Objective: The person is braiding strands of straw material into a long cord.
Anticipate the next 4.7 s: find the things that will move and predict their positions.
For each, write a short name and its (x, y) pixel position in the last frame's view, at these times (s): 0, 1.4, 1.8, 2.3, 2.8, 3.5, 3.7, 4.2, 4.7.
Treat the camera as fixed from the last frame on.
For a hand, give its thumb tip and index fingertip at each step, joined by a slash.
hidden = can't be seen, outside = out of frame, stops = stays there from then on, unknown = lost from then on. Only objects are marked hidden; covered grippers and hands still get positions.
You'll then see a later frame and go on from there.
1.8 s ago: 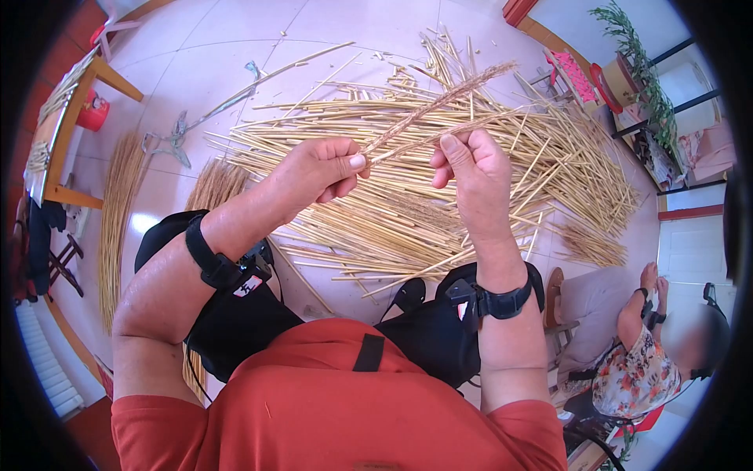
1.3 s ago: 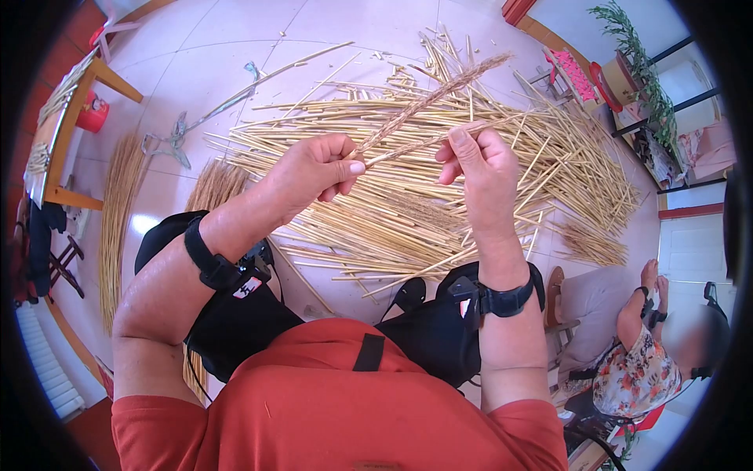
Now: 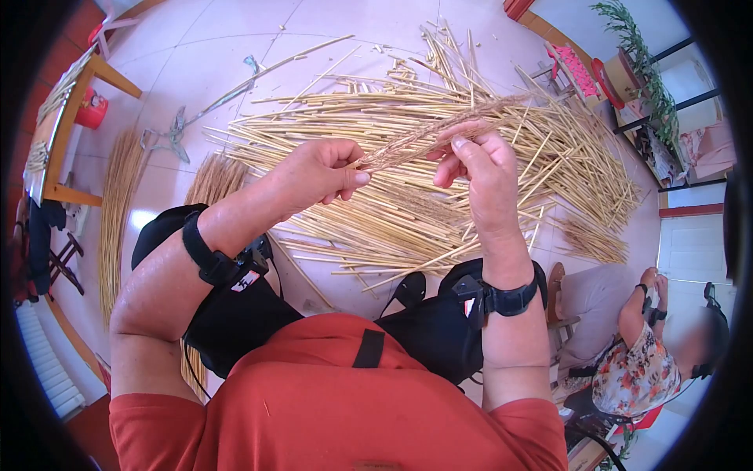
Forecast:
pair of straw stalks with reddish-brown tassels: (391, 153) (397, 161) (396, 160) (397, 170) (400, 177) (405, 173) (400, 165) (401, 172) (397, 173)
left hand: (369, 171)/(363, 176) (375, 180)/(366, 192) (374, 179)/(379, 190) (376, 191)/(382, 201) (378, 197)/(385, 206) (373, 175)/(377, 190) (369, 166)/(370, 175) (370, 171)/(373, 181) (368, 176)/(367, 186)
right hand: (459, 135)/(445, 133) (461, 142)/(447, 138) (449, 140)/(442, 124) (445, 147)/(438, 133) (452, 151)/(445, 138) (503, 131)/(485, 138) (523, 129)/(484, 126) (460, 139)/(435, 137) (469, 132)/(436, 141)

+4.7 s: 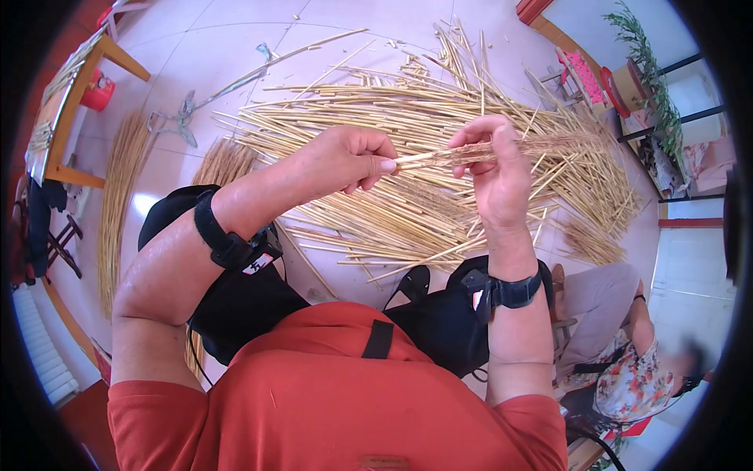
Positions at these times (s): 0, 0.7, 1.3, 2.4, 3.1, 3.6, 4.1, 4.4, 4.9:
pair of straw stalks with reddish-brown tassels: (424, 159) (420, 156) (422, 158) (413, 166) (422, 169) (423, 168) (427, 178) stops
left hand: (394, 161)/(391, 171) (394, 160)/(391, 170) (390, 162)/(388, 174) (391, 169)/(385, 184) (393, 174)/(387, 188) (394, 174)/(387, 191) (397, 184)/(390, 199) stops
right hand: (496, 124)/(462, 130) (447, 133)/(404, 123) (460, 134)/(406, 129) (416, 153)/(393, 158) (405, 164)/(393, 178) (407, 166)/(390, 168) (408, 172)/(390, 165) (411, 171)/(389, 167) (417, 165)/(390, 159)

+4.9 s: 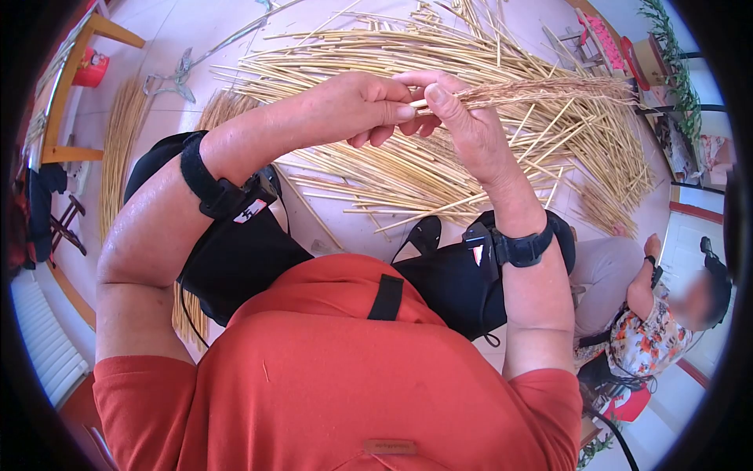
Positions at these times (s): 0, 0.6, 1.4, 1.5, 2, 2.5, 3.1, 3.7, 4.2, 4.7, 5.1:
pair of straw stalks with reddish-brown tassels: (447, 100) (447, 93) (447, 98) (447, 101) (442, 108) (441, 108) (439, 108) (405, 118) (398, 120) (417, 88) (113, 96)
left hand: (411, 107)/(404, 126) (411, 99)/(406, 119) (403, 116)/(402, 118) (399, 122)/(401, 120) (388, 137)/(390, 128) (383, 141)/(385, 126) (383, 137)/(385, 124) (376, 123)/(376, 101) (381, 137)/(381, 118) (389, 104)/(383, 103) (130, 7)/(142, 15)
right hand: (435, 81)/(402, 82) (440, 70)/(407, 73) (463, 63)/(431, 68) (469, 63)/(434, 68) (464, 68)/(432, 82) (459, 69)/(435, 86) (467, 66)/(444, 85) (427, 73)/(415, 95) (387, 101)/(386, 108) (471, 62)/(442, 59) (386, 117)/(382, 110)

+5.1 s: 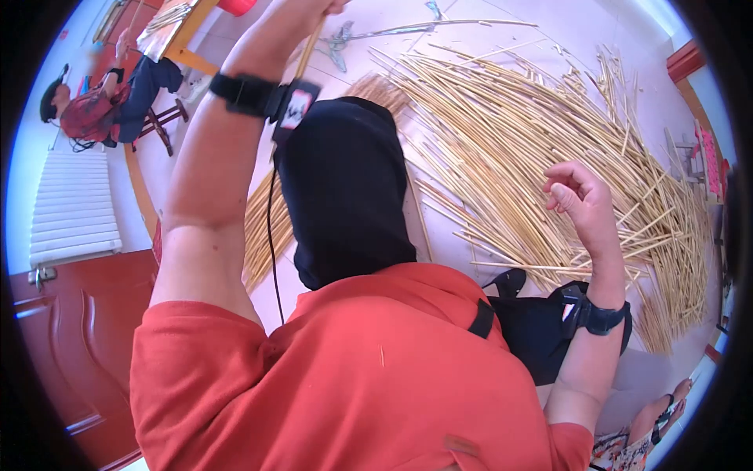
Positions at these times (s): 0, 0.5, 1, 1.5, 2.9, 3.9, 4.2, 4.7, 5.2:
pair of straw stalks with reddish-brown tassels: (314, 35) (290, 170) (288, 162) hidden hidden hidden hidden hidden hidden
pair of straw stalks with pale golden tassels: hidden hidden hidden hidden hidden hidden (520, 193) (524, 168) (505, 135)
left hand: outside (289, 174)/(289, 173) (288, 165)/(286, 160) (303, 44)/(317, 40) outside (581, 117)/(584, 127) (571, 115)/(574, 123) (565, 117)/(568, 124) (527, 145)/(533, 129)
right hand: (554, 183)/(550, 174) (535, 202)/(541, 192) (528, 205)/(535, 198) (529, 209)/(534, 199) (532, 260)/(535, 251) (542, 207)/(549, 201) (540, 204)/(546, 201) (552, 179)/(554, 176) (555, 177)/(556, 167)

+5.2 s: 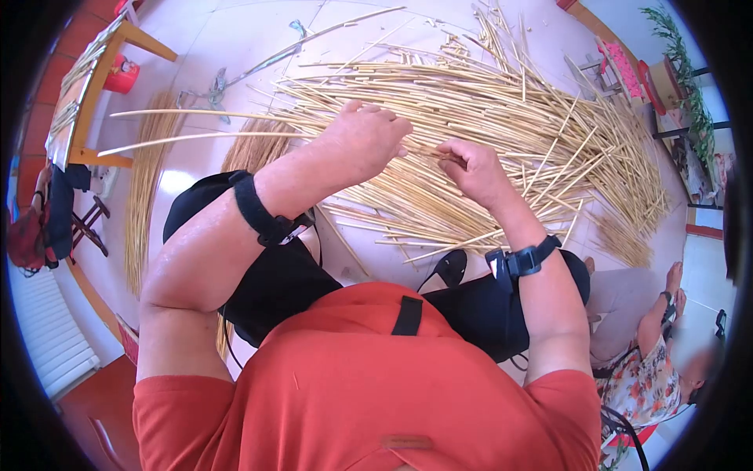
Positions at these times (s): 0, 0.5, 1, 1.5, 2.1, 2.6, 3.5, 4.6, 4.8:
pair of straw stalks with pale golden tassels: (376, 139) (436, 98) (475, 119) (459, 124) (449, 127) (454, 143) (450, 143) (451, 153) (451, 155)
left hand: (399, 142)/(401, 123) (419, 104)/(419, 109) (450, 128)/(453, 127) (441, 127)/(443, 130) (430, 119)/(433, 129) (437, 139)/(441, 146) (438, 142)/(438, 149) (439, 152)/(441, 155) (440, 154)/(439, 157)
right hand: (446, 158)/(444, 147) (494, 132)/(490, 122) (517, 100)/(503, 99) (478, 116)/(472, 116) (473, 125)/(470, 128) (467, 135)/(462, 139) (449, 158)/(447, 156) (453, 185)/(453, 178) (453, 185)/(453, 179)

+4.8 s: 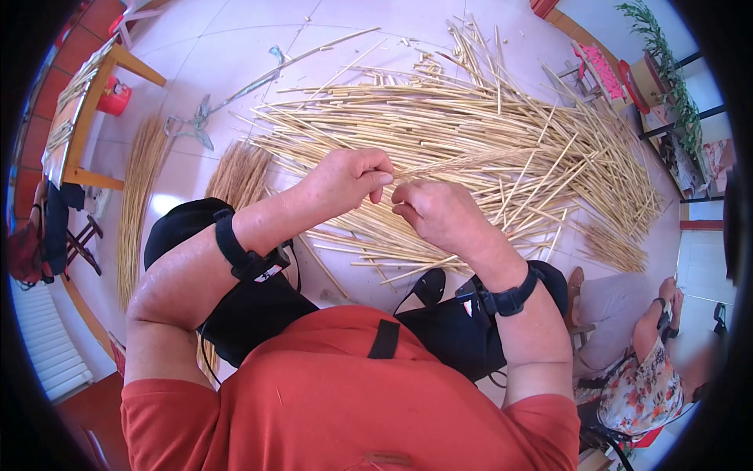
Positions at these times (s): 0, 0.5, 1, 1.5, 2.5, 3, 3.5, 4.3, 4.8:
pair of straw stalks with pale golden tassels: (399, 177) (401, 199) (412, 198) (414, 173) (406, 173) (407, 178) stops
left hand: (386, 176)/(386, 180) (388, 191)/(386, 197) (403, 197)/(402, 202) (400, 174)/(400, 182) (390, 177)/(392, 184) (391, 183)/(391, 192) stops
right hand: (404, 206)/(404, 200) (401, 225)/(402, 214) (398, 239)/(395, 222) (406, 205)/(405, 198) (420, 168)/(414, 177) (419, 176)/(417, 184) (418, 183)/(415, 190) (418, 176)/(414, 187) (424, 172)/(417, 181)

